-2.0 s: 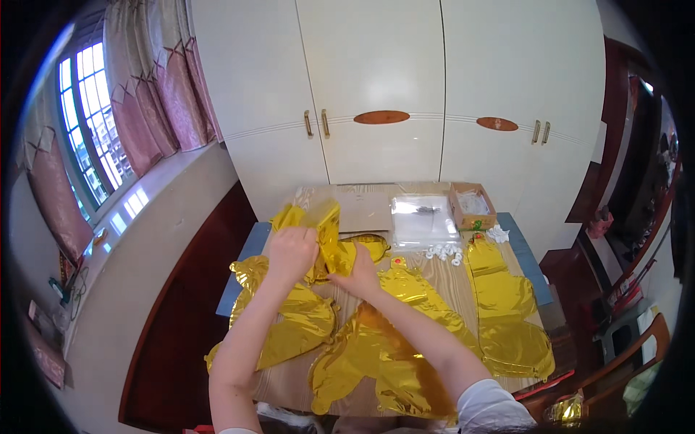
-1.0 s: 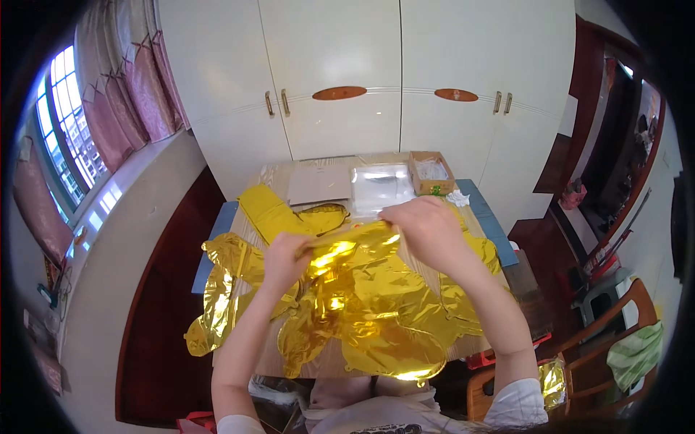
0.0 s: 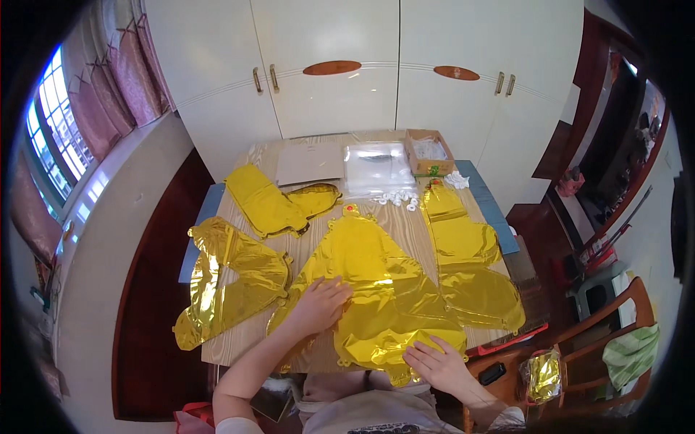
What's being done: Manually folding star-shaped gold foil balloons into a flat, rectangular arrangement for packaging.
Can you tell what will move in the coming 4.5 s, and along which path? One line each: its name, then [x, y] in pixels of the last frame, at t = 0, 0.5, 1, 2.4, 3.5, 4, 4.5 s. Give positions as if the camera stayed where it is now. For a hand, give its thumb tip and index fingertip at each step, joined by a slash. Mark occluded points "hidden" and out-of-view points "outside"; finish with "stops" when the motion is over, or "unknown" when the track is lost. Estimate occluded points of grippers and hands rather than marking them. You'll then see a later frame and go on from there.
small gold foil balloon: [366, 271] [361, 268] [357, 254] stops
left hand: [344, 310]/[349, 290] [368, 311]/[368, 274] [370, 311]/[372, 276] [368, 316]/[370, 276] [368, 313]/[367, 274] [373, 292]/[375, 262] [374, 293]/[377, 262]
right hand: [421, 368]/[408, 356] [420, 366]/[407, 353] [417, 367]/[405, 354] [410, 364]/[405, 352] [393, 310]/[382, 296] stops

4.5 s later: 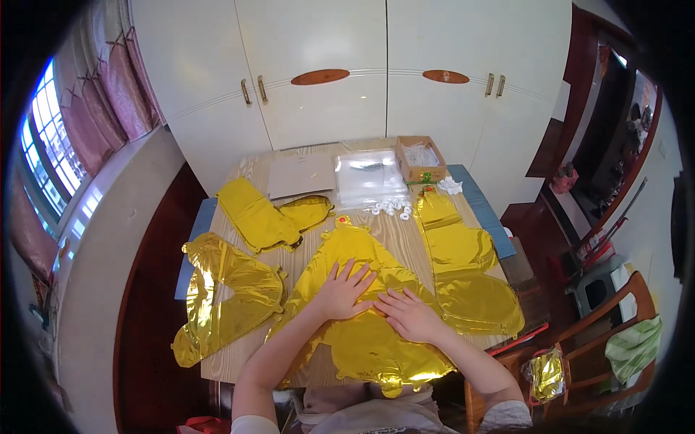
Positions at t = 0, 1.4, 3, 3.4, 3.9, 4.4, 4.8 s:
left hand: [370, 304]/[372, 272] [365, 303]/[367, 282] [359, 299]/[358, 280] [375, 310]/[383, 297] [376, 304]/[381, 277] [379, 306]/[383, 275] [376, 307]/[385, 284]
right hand: [389, 320]/[378, 302] [381, 308]/[386, 304] [386, 309]/[379, 264] unknown

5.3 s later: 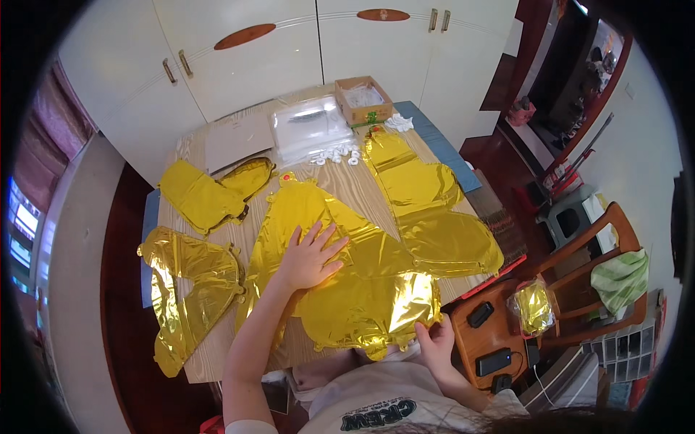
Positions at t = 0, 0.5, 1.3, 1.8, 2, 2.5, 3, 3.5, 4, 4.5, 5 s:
large gold foil balloon with red valve: [347, 280] [344, 276] [336, 280] [335, 282] [335, 282] [334, 282] [325, 268] stops
right hand: [415, 323]/[422, 319] [384, 333]/[392, 327] [384, 320]/[379, 296] [375, 327]/[368, 302] [374, 332]/[368, 302] [375, 339]/[358, 287] [375, 340]/[361, 281] [384, 345]/[365, 285] [391, 337]/[376, 331] [395, 342]/[386, 343] [392, 345]/[382, 334]

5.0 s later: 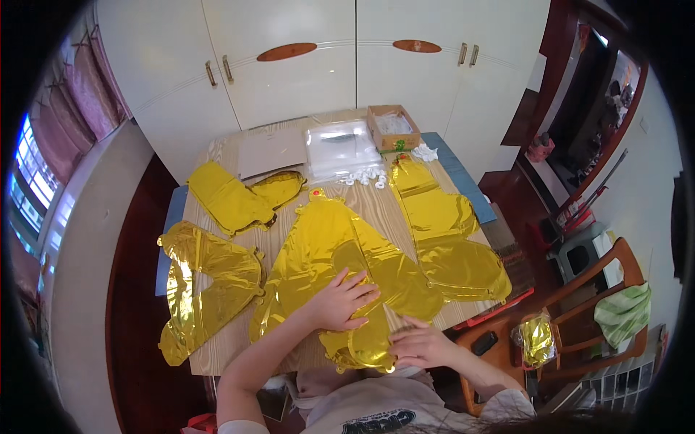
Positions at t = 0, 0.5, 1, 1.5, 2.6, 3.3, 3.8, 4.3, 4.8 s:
left hand: [365, 320]/[377, 292] [362, 317]/[373, 290] [355, 316]/[368, 289] [352, 317]/[365, 289] [366, 271]/[363, 246] [353, 245]/[353, 247] [360, 291]/[365, 266] [354, 245]/[344, 223] [354, 237]/[350, 217]
right hand: [399, 359]/[392, 348] [388, 308]/[384, 281] [389, 275]/[402, 246] [391, 275]/[398, 257] [418, 282]/[425, 252] [341, 316]/[328, 294] [373, 311]/[371, 293] [340, 324]/[328, 306] [355, 318]/[348, 297]

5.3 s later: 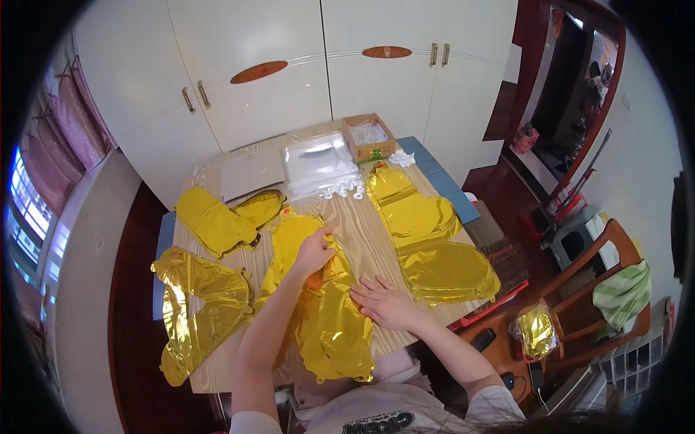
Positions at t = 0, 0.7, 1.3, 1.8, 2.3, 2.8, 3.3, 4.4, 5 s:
left hand: [335, 252]/[331, 231] [330, 251]/[331, 229] [330, 251]/[333, 231] [327, 249]/[328, 229] [344, 296]/[350, 274] [325, 278]/[316, 254] [322, 278]/[318, 257] [318, 278]/[315, 256] [347, 308]/[351, 293]

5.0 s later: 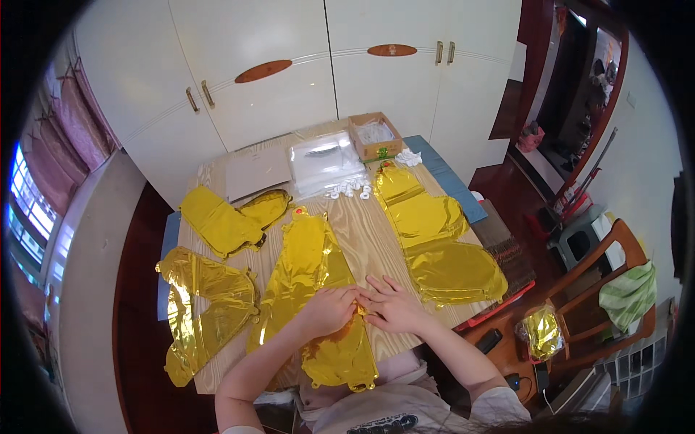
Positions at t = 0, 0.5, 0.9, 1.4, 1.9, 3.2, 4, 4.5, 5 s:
left hand: [353, 309]/[357, 294] [351, 309]/[359, 295] [347, 293]/[352, 277] [341, 281]/[346, 263] [351, 307]/[356, 289] [335, 241]/[329, 243] [337, 238]/[330, 229] [342, 259]/[340, 247] [349, 293]/[350, 276]

